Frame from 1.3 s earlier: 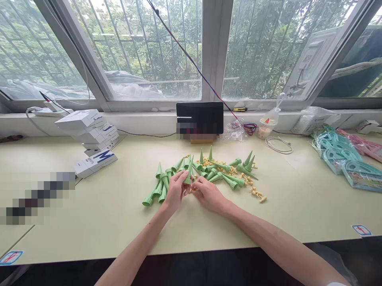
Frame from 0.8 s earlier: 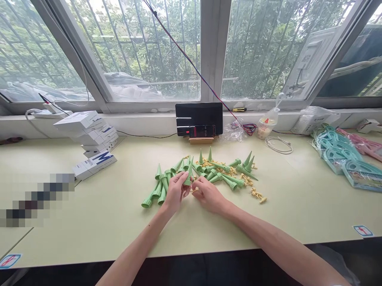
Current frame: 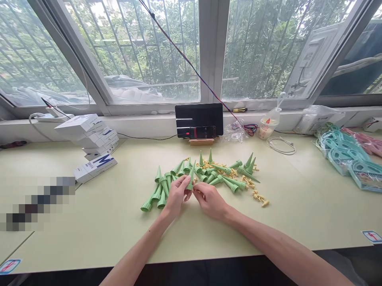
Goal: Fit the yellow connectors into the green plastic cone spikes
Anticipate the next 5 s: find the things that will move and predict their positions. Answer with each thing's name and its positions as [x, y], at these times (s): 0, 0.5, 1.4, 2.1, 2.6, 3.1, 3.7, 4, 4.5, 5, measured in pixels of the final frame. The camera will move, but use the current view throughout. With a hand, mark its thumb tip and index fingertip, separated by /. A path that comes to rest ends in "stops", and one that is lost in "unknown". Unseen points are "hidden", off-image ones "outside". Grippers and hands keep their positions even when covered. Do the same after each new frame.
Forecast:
green plastic cone spike: [190, 180] [192, 181] [198, 180] [198, 181] [196, 182] [195, 181] stops
small yellow connector: [195, 188] [195, 188] hidden hidden hidden [200, 182] stops
left hand: [191, 177]/[192, 186] [193, 177]/[191, 188] [201, 184]/[198, 191] [201, 184]/[196, 191] [202, 185]/[198, 189] [203, 184]/[202, 189] [199, 181]/[198, 188] [198, 181]/[197, 188] stops
right hand: [195, 191]/[195, 198] [197, 191]/[195, 197] [202, 185]/[201, 192] [201, 183]/[200, 189] [202, 183]/[201, 188] [201, 182]/[202, 187] [202, 181]/[201, 185] [203, 180]/[202, 183] [202, 180]/[202, 185] [202, 181]/[202, 187]

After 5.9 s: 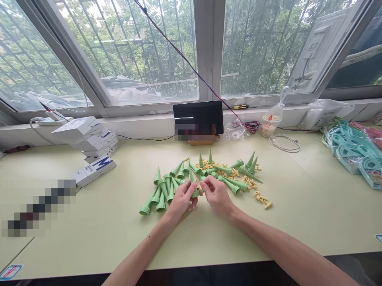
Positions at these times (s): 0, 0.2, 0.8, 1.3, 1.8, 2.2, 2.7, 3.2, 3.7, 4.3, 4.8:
left hand: [199, 183]/[199, 189] [200, 183]/[199, 190] [200, 184]/[198, 192] [201, 183]/[198, 193] [200, 184]/[198, 193] [200, 185]/[197, 194] [202, 186]/[202, 190] [204, 190]/[203, 189] [203, 187]/[200, 192] [199, 183]/[192, 191] [199, 183]/[192, 192]
right hand: [201, 183]/[204, 191] [201, 183]/[204, 191] [202, 181]/[208, 192] [202, 180]/[207, 194] [200, 183]/[203, 198] [201, 183]/[204, 196] [202, 181]/[206, 195] [202, 179]/[207, 195] [203, 179]/[208, 190] [199, 184]/[198, 185] [199, 184]/[206, 192]

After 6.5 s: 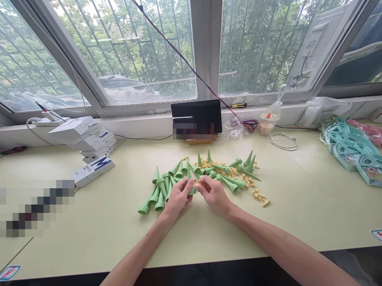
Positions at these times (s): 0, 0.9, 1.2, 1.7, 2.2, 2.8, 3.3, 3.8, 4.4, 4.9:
left hand: [195, 180]/[190, 191] [195, 179]/[193, 190] [192, 177]/[191, 190] [193, 179]/[192, 189] [194, 179]/[191, 191] [194, 180]/[192, 192] [195, 180]/[194, 191] [195, 181]/[196, 188] [200, 187]/[200, 186] [200, 185]/[199, 187]
right hand: [196, 185]/[200, 190] [197, 183]/[195, 180] [196, 186]/[191, 181] [197, 187]/[192, 185] [198, 186]/[195, 191] [198, 184]/[201, 196] [198, 182]/[201, 195] [201, 180]/[205, 191] stops

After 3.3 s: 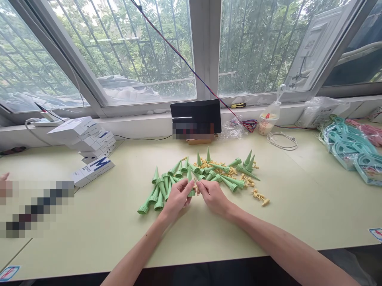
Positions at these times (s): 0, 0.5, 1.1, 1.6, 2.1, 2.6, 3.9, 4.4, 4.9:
left hand: [195, 180]/[194, 191] [194, 181]/[196, 188] [199, 187]/[199, 186] [199, 185]/[198, 187] [194, 180]/[188, 188] [195, 181]/[191, 188] [200, 187]/[196, 192] [202, 189]/[196, 194] [194, 180]/[192, 188]
right hand: [198, 182]/[201, 195] [200, 180]/[205, 191] [200, 178]/[205, 191] [200, 177]/[205, 191] [196, 183]/[197, 183] [197, 182]/[199, 187] [199, 180]/[210, 190] [201, 182]/[211, 191] [197, 181]/[196, 184]

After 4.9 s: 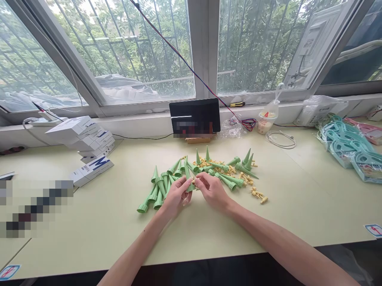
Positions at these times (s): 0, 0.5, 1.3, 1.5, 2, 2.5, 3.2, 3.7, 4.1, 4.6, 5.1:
small yellow connector: [195, 181] [195, 182] [196, 184] [196, 185] [194, 183] [195, 183] [195, 183] [195, 183] [194, 184] [197, 186] [201, 188]
left hand: [193, 179]/[191, 186] [193, 179]/[193, 186] [196, 181]/[195, 187] [197, 183]/[197, 185] [192, 179]/[187, 189] [193, 179]/[190, 189] [200, 187]/[197, 192] [194, 180]/[192, 189] [193, 179]/[194, 188] [195, 182]/[196, 189] [200, 187]/[193, 195]
right hand: [196, 180]/[195, 182] [197, 181]/[200, 189] [197, 180]/[205, 191] [198, 180]/[204, 191] [196, 180]/[198, 187] [195, 183]/[197, 188] [199, 179]/[209, 190] [197, 179]/[197, 184] [196, 182]/[196, 188] [198, 180]/[203, 191] [198, 178]/[205, 190]

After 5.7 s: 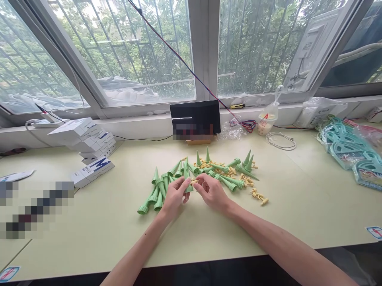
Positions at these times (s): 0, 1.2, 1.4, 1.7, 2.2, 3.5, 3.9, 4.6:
green plastic cone spike: [187, 179] [195, 183] [194, 182] [188, 180] [190, 179] [191, 180] [194, 183] [188, 179]
small yellow connector: [193, 182] [200, 187] [199, 188] [194, 181] [195, 184] [196, 185] [199, 188] [194, 182]
left hand: [191, 178]/[187, 189] [199, 188]/[195, 194] [199, 186]/[196, 193] [192, 179]/[193, 187] [195, 182]/[192, 189] [194, 181]/[192, 192] [199, 187]/[198, 192] [191, 179]/[193, 187]
right hand: [195, 184]/[196, 183] [200, 180]/[209, 189] [199, 179]/[209, 188] [196, 183]/[195, 187] [197, 182]/[203, 192] [198, 181]/[207, 191] [200, 181]/[211, 190] [196, 182]/[196, 189]

